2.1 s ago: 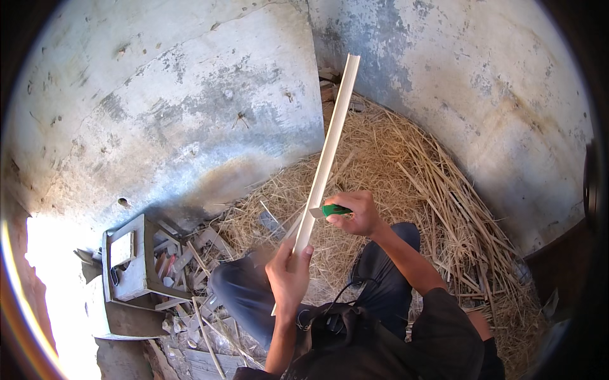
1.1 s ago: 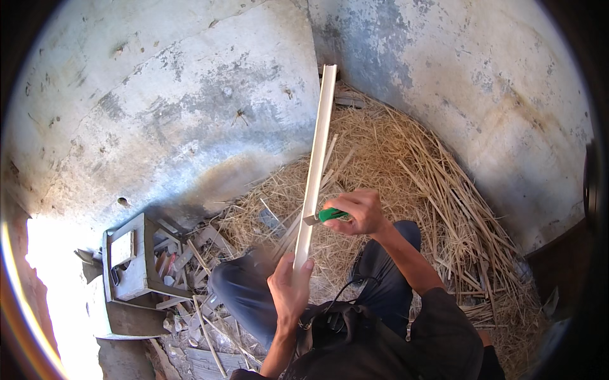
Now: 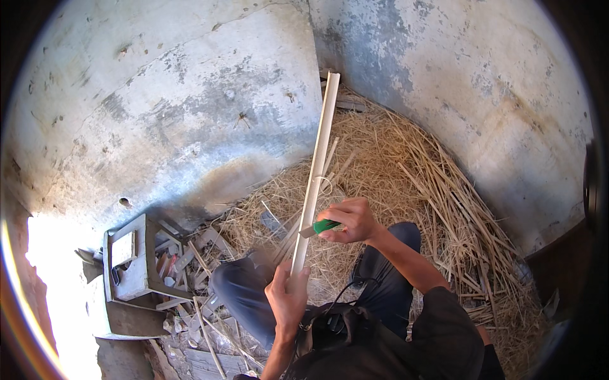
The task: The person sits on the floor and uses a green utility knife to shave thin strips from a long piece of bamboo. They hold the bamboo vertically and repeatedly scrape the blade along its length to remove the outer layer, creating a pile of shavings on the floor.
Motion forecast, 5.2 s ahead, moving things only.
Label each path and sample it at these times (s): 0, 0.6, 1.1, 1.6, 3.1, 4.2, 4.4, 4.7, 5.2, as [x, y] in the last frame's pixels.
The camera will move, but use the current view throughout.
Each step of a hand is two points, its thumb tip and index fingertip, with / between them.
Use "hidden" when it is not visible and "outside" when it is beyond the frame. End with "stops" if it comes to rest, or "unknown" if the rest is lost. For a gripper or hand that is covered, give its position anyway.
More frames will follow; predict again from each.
long split bamboo strip: [313, 190] [311, 197] [312, 212] [313, 211] [303, 190] [306, 218] [309, 229] [313, 239] [316, 223]
green utility knife: [324, 226] [334, 207] [356, 174] [349, 182] [320, 223] [339, 188] [348, 175] [357, 166] [336, 178]
left hand: [305, 270]/[296, 266] [306, 279]/[298, 275] [304, 288]/[300, 285] [307, 281]/[300, 275] [300, 247]/[304, 257] [299, 283]/[301, 291] [297, 297]/[302, 305] [294, 308]/[296, 319] [307, 281]/[299, 275]
right hand: [317, 237]/[322, 221] [330, 206]/[335, 197] [354, 180]/[345, 179] [329, 190]/[328, 182] [315, 231]/[316, 217] [335, 191]/[336, 178] [343, 178]/[345, 167] [350, 169]/[352, 159] [328, 180]/[323, 179]

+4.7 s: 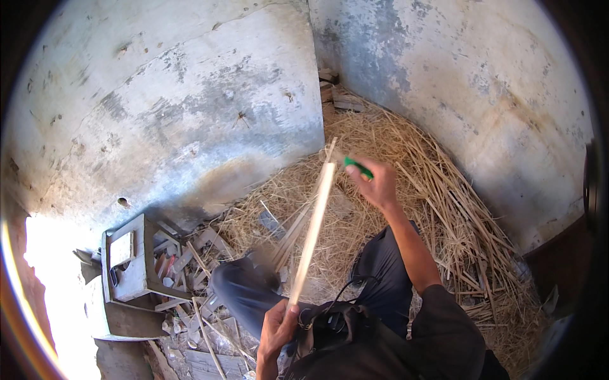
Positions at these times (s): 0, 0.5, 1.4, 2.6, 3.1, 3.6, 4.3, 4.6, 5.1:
long split bamboo strip: [312, 237] [315, 222] [329, 225] [338, 211] [335, 211] [302, 160] [306, 153] [306, 155] [303, 156]
green utility knife: [355, 165] [335, 177] [357, 168] [367, 162] [393, 154] [356, 173] [320, 227] [324, 216] [339, 201]
left hand: [295, 307]/[297, 319] [307, 280]/[298, 274] unknown
right hand: [349, 168]/[350, 158] [326, 179]/[322, 178] [343, 173]/[341, 179] [353, 165]/[351, 173] [380, 149]/[379, 159] [354, 179]/[348, 173] [318, 235]/[317, 222] [319, 223]/[317, 210] [334, 207]/[333, 197]

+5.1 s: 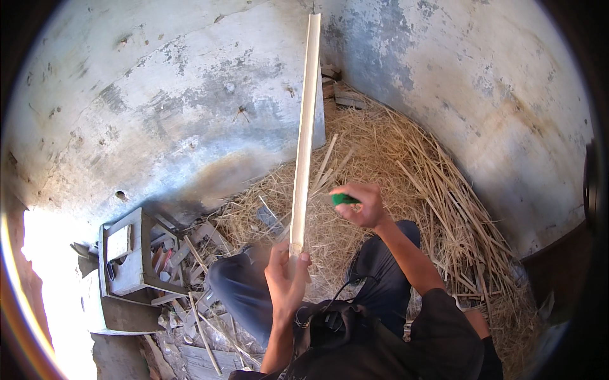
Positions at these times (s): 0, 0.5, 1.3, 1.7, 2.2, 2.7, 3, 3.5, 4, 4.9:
long split bamboo strip: [304, 152] [313, 148] [307, 154] [327, 179] [308, 151] [311, 154] [311, 157] [307, 166] [325, 196] [310, 165]
green utility knife: [341, 199] [324, 220] [322, 220] [364, 165] [320, 223] [320, 225] [322, 224] [319, 226] [378, 149] [318, 226]
left hand: [306, 255]/[296, 244] [308, 252]/[295, 242] [305, 258]/[294, 249] [310, 280]/[302, 271] [302, 258]/[291, 253] [305, 256]/[298, 254] [305, 259]/[299, 257] [302, 266]/[295, 265] [310, 295]/[305, 292] [304, 256]/[298, 268]
right hand: [335, 205]/[334, 195] [318, 230]/[319, 213] [318, 231]/[320, 213] [357, 167]/[357, 164] [314, 235]/[317, 217] [316, 237]/[320, 218] [316, 236]/[321, 216] [315, 238]/[320, 217] [371, 154]/[367, 154] [313, 238]/[317, 220]

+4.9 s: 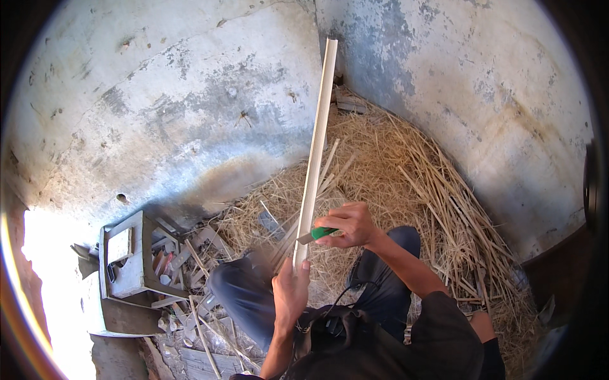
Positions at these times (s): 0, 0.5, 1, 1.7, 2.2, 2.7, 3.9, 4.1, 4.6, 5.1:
long split bamboo strip: [313, 171] [311, 177] [311, 181] [306, 192] [294, 212] [329, 195] [316, 176] [312, 178] [306, 192] [297, 204]
green utility knife: [320, 233] [322, 232] [322, 233] [327, 220] [387, 150] [345, 196] [324, 226] [323, 227] [327, 221] [334, 197]
left hand: [305, 262]/[300, 273] [304, 266]/[308, 272] [301, 272]/[303, 281] [296, 286]/[301, 292] [286, 297]/[290, 309] [302, 280]/[300, 281] [308, 248]/[309, 255] [307, 250]/[311, 259] [302, 266]/[306, 275] [294, 277]/[298, 289]
right hand: [315, 244]/[319, 226] [317, 243]/[323, 222] [317, 244]/[323, 223] [321, 229]/[330, 213] [388, 154]/[379, 162] [322, 209]/[318, 206] [318, 235]/[322, 221] [317, 235]/[323, 222] [321, 228]/[328, 215] [336, 199]/[340, 193]

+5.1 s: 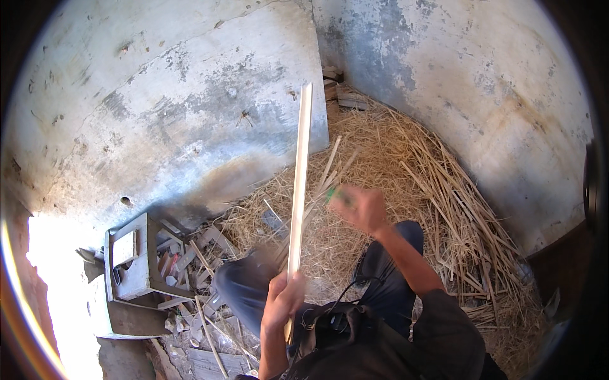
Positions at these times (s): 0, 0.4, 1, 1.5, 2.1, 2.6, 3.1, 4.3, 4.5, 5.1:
long split bamboo strip: [298, 201] [284, 189] [315, 189] [319, 199] [304, 199] [305, 190] [306, 189] [311, 221] [312, 219] [321, 207]
green utility knife: [335, 194] [326, 217] [326, 223] [343, 191] [340, 207] [321, 231] [323, 226] [345, 186] [345, 186] [350, 189]
left hand: [297, 274]/[302, 286] [288, 265]/[293, 276] [309, 264]/[302, 275] [313, 278]/[314, 286] [306, 276]/[306, 283] [308, 265]/[309, 269] [308, 257]/[307, 261] [307, 293]/[302, 300] [308, 295]/[302, 300] [315, 247]/[321, 242]
right hand: [337, 195]/[341, 190] [320, 225]/[324, 213] [318, 232]/[325, 218] [345, 193]/[345, 189] [333, 217]/[330, 204] [317, 241]/[315, 227] [317, 236]/[318, 221] [338, 191]/[343, 180] [336, 192]/[341, 180] [340, 196]/[336, 190]

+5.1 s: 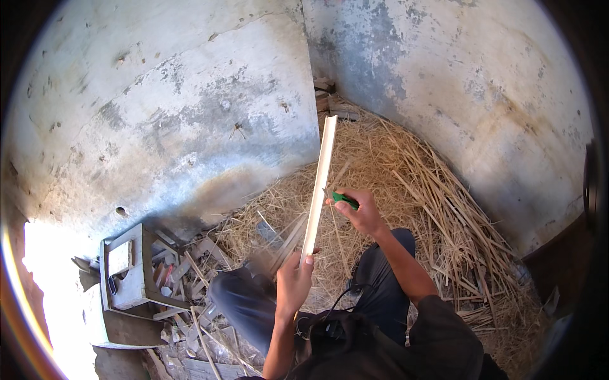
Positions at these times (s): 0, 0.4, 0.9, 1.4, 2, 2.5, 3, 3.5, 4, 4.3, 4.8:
long split bamboo strip: [314, 217] [316, 225] [312, 239] [291, 250] [307, 245] [312, 253] [312, 259] [285, 251] [311, 230] [318, 225] [303, 209]
green utility knife: [343, 199] [339, 208] [333, 219] [363, 176] [332, 219] [346, 198] [353, 183] [369, 166] [342, 203] [355, 187] [314, 243]
left hand: [309, 256]/[315, 251] [305, 268]/[306, 273] [300, 287]/[301, 291] [285, 295]/[287, 308] [297, 285]/[299, 299] [301, 296]/[300, 309] [299, 305]/[302, 321] [284, 291]/[283, 302] [303, 279]/[300, 271] [303, 276]/[302, 271] [291, 269]/[295, 272]
right hand: [333, 206]/[329, 200] [328, 217]/[331, 203] [326, 226]/[332, 210] [355, 183]/[358, 181] [326, 228]/[325, 213] [338, 205]/[341, 193] [348, 185]/[350, 178] [363, 174]/[374, 164] [326, 207]/[322, 200] [330, 199]/[326, 198] [308, 251]/[312, 237]

